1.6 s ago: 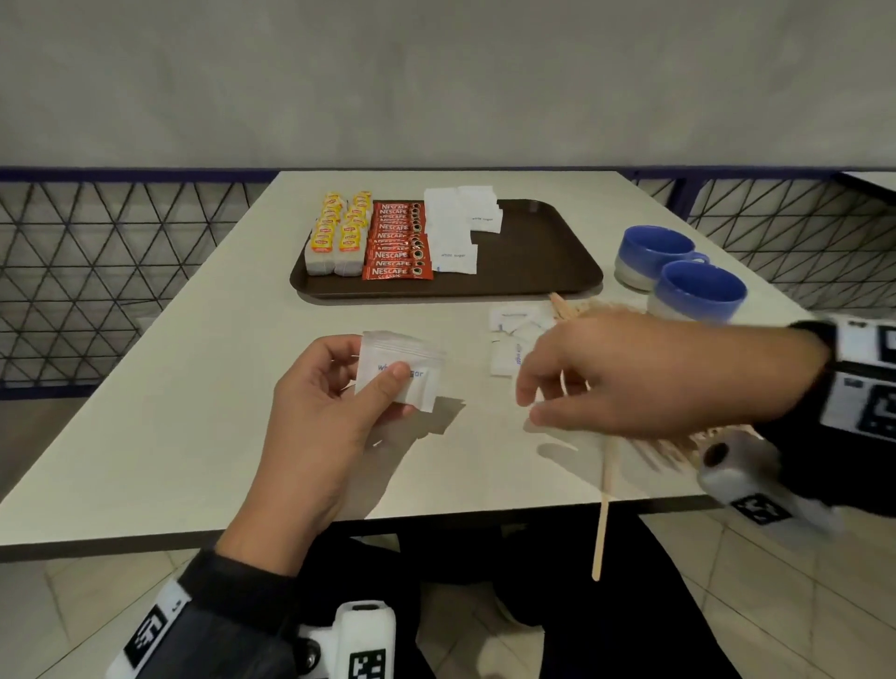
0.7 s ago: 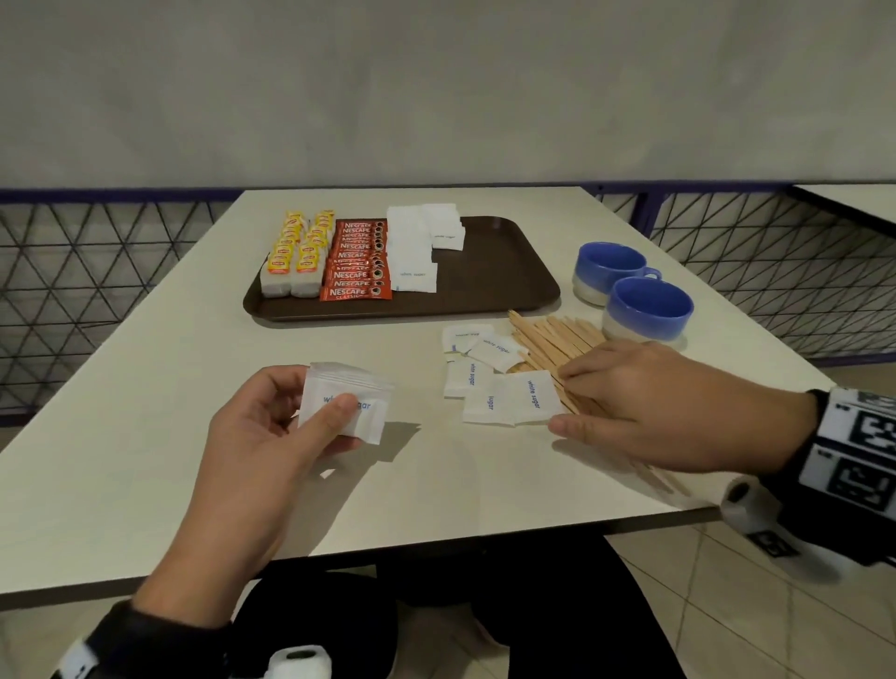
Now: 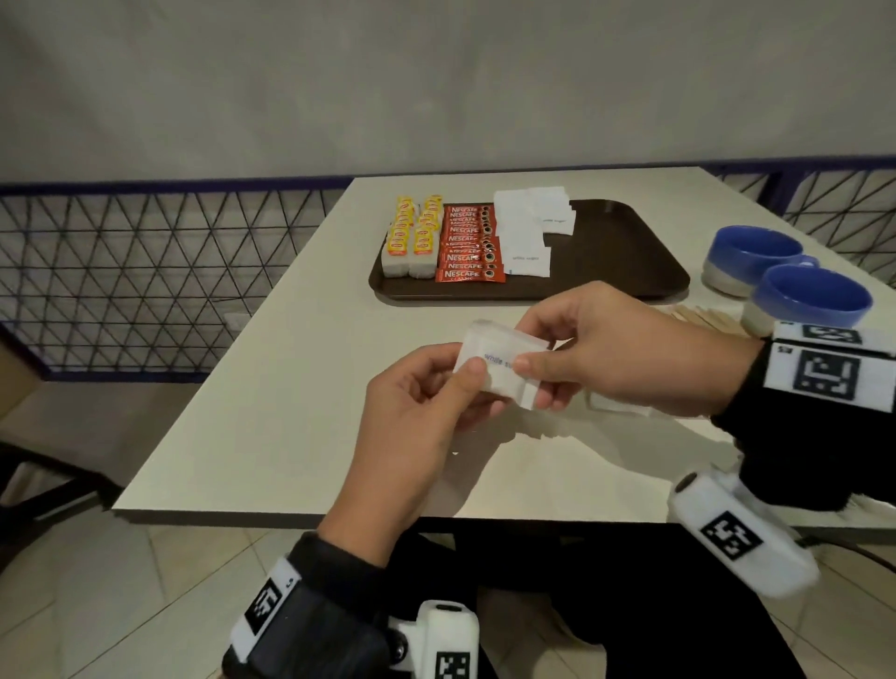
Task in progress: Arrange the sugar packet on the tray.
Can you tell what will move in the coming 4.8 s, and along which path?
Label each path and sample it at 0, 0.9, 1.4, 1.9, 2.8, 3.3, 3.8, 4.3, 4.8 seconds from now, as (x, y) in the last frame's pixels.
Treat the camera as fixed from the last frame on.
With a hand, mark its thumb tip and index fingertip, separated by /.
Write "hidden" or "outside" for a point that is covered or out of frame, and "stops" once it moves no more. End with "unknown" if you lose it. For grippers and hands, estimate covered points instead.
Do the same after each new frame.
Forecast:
small stack of white sugar packets: (501, 363) (513, 367) (547, 291) hidden hidden hidden (558, 223) stops
pair of white sugar packets: (605, 330) (605, 330) (605, 330) (605, 330) (605, 330) (605, 330) (605, 330) (597, 325) (587, 323)
left hand: (479, 368)/(485, 358) (470, 355)/(493, 373) (497, 376)/(500, 369) unknown
right hand: (513, 366)/(509, 367) (517, 346)/(520, 363) (553, 284)/(560, 297) unknown

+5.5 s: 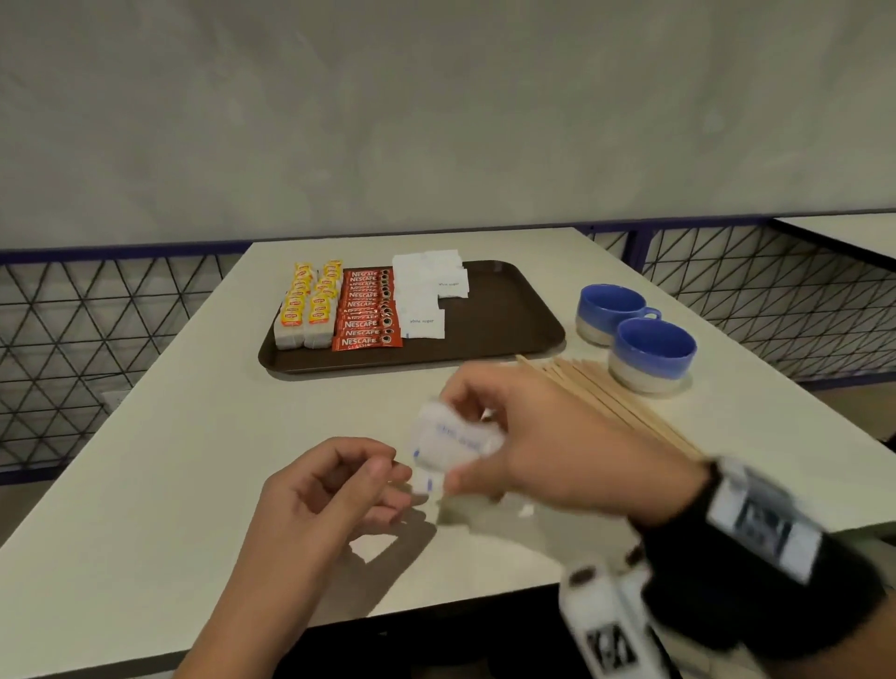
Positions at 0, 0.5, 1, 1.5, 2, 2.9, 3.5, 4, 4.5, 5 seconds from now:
pair of white sugar packets: (454, 441) (418, 479) (422, 483) (428, 497) (424, 511) (424, 501) (430, 520) (479, 272) hidden hidden
left hand: (400, 462)/(400, 468) (401, 493)/(398, 460) (407, 502)/(391, 449) (375, 499)/(397, 462) (399, 486)/(406, 459) (394, 487)/(395, 472) (403, 500)/(408, 489) (394, 481)/(389, 485) unknown
right hand: (442, 487)/(444, 431) (425, 467)/(430, 465) (433, 471)/(438, 462) (433, 479)/(436, 484) (419, 493)/(423, 491) (436, 468)/(433, 489) (433, 508)/(424, 513) (481, 273)/(479, 273) unknown

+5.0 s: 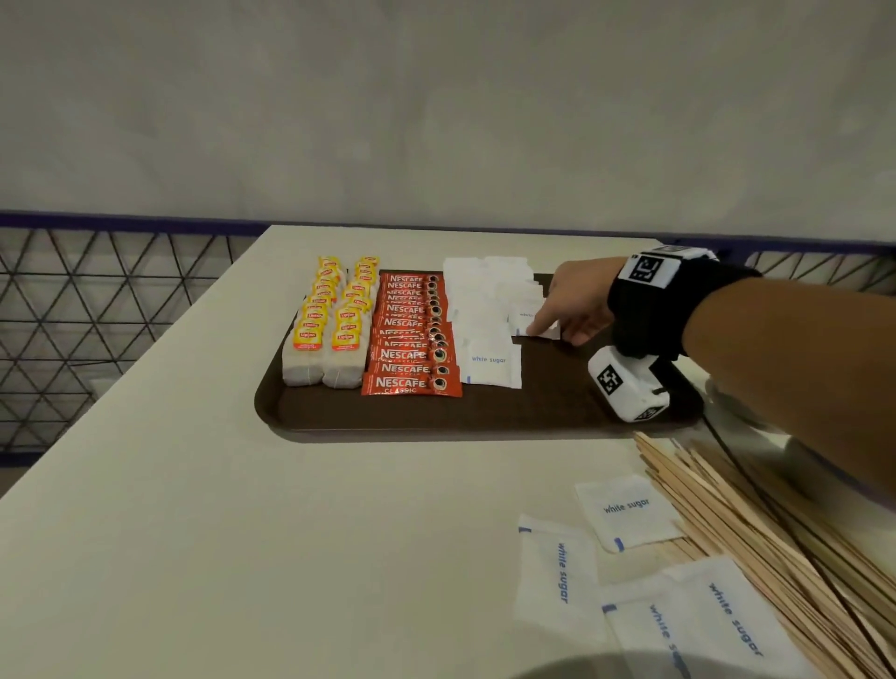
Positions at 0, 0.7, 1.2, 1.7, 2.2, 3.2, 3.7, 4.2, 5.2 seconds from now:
pair of white sugar packets: (732, 616) (732, 616) (732, 616) (732, 616) (709, 590) (637, 521) outside outside outside

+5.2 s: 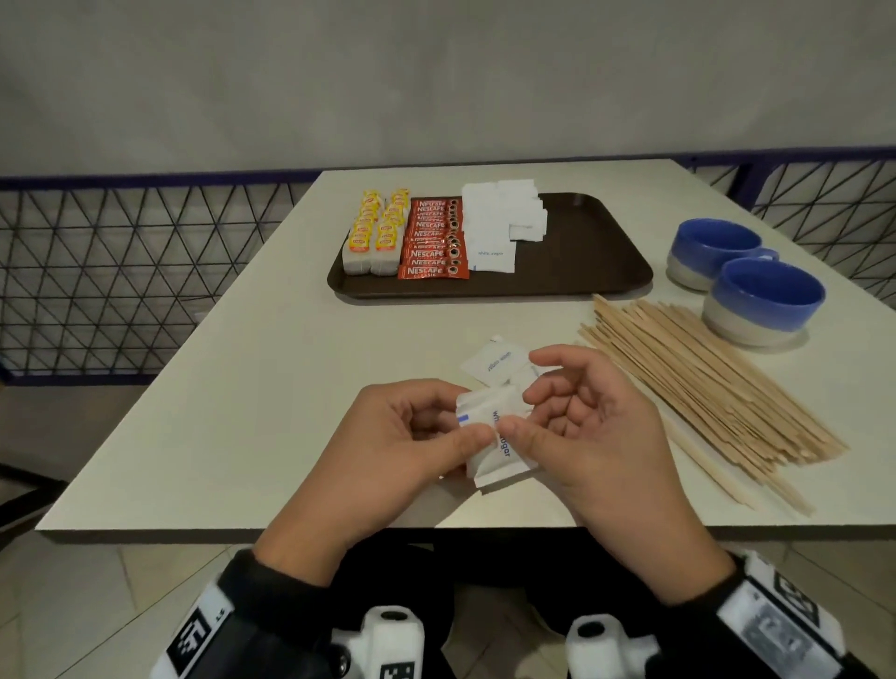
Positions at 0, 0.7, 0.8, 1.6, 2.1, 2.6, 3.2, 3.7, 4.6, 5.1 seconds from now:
pair of white sugar packets: (498, 434) (488, 415) (491, 414) (494, 409) (569, 241) hidden hidden hidden (530, 238) (530, 238)
white sugar packet: (496, 361) (496, 361) (496, 361) (496, 361) (496, 361) (496, 361) (496, 361) (496, 361) (496, 361) (494, 437)
white sugar packet: (535, 372) (535, 372) (535, 372) (535, 372) (535, 372) (535, 372) (535, 372) (535, 372) (535, 372) (531, 460)
left hand: (483, 430)/(490, 414) (467, 414)/(472, 405) (470, 416)/(474, 408) (462, 404)/(481, 418) (467, 399)/(470, 410) unknown
right hand: (501, 430)/(527, 366) (495, 429)/(492, 404) (502, 423)/(499, 400) (521, 404)/(513, 395) (571, 225)/(572, 239) unknown

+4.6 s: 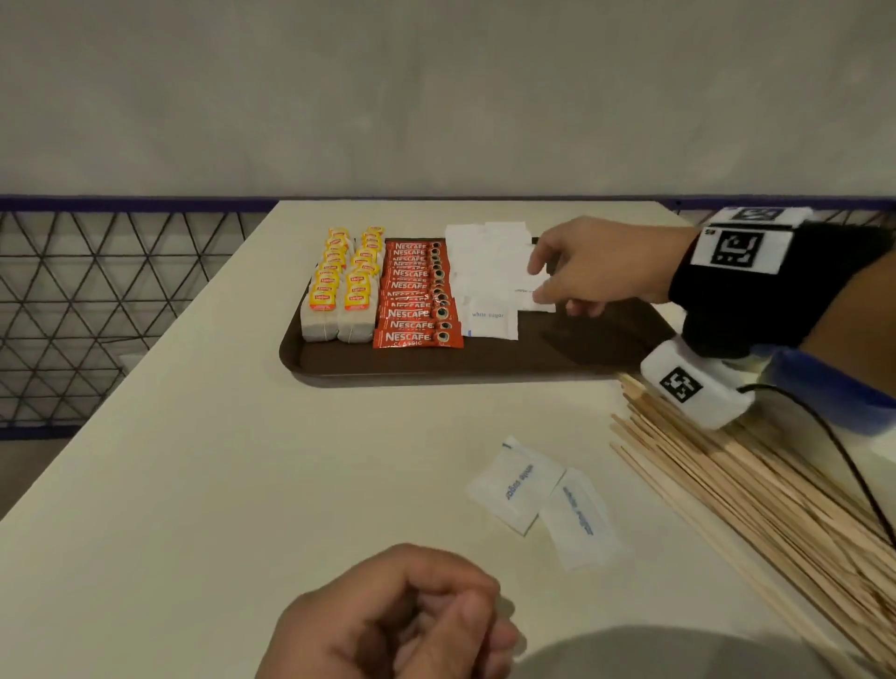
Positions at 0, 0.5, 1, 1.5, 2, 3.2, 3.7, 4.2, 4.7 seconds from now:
white sugar packet: (517, 484) (533, 630) (562, 655) (550, 665) (463, 579) (501, 577) (509, 573) (518, 579) (516, 580)
white sugar packet: (578, 517) outside outside outside (608, 562) (515, 583) (523, 577) (528, 582) (524, 586)

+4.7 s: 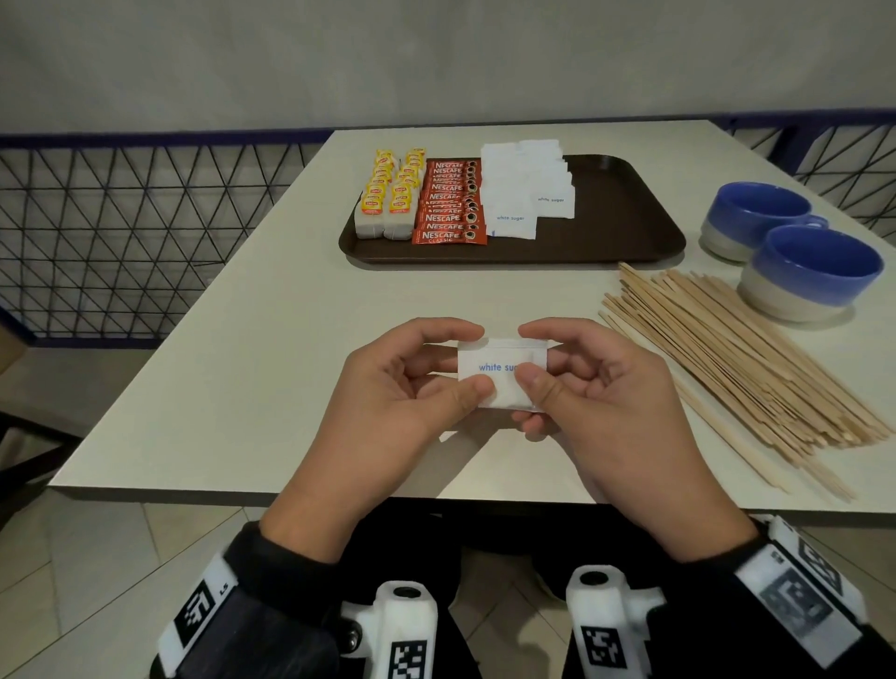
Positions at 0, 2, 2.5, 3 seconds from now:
white sugar packet: (501, 375) (558, 211) (556, 210) hidden
white sugar packet: (504, 371) (560, 213) (558, 213) hidden
right hand: (522, 371)/(522, 335) (564, 212)/(568, 199) (542, 195)/(564, 190) (532, 231)/(543, 230)

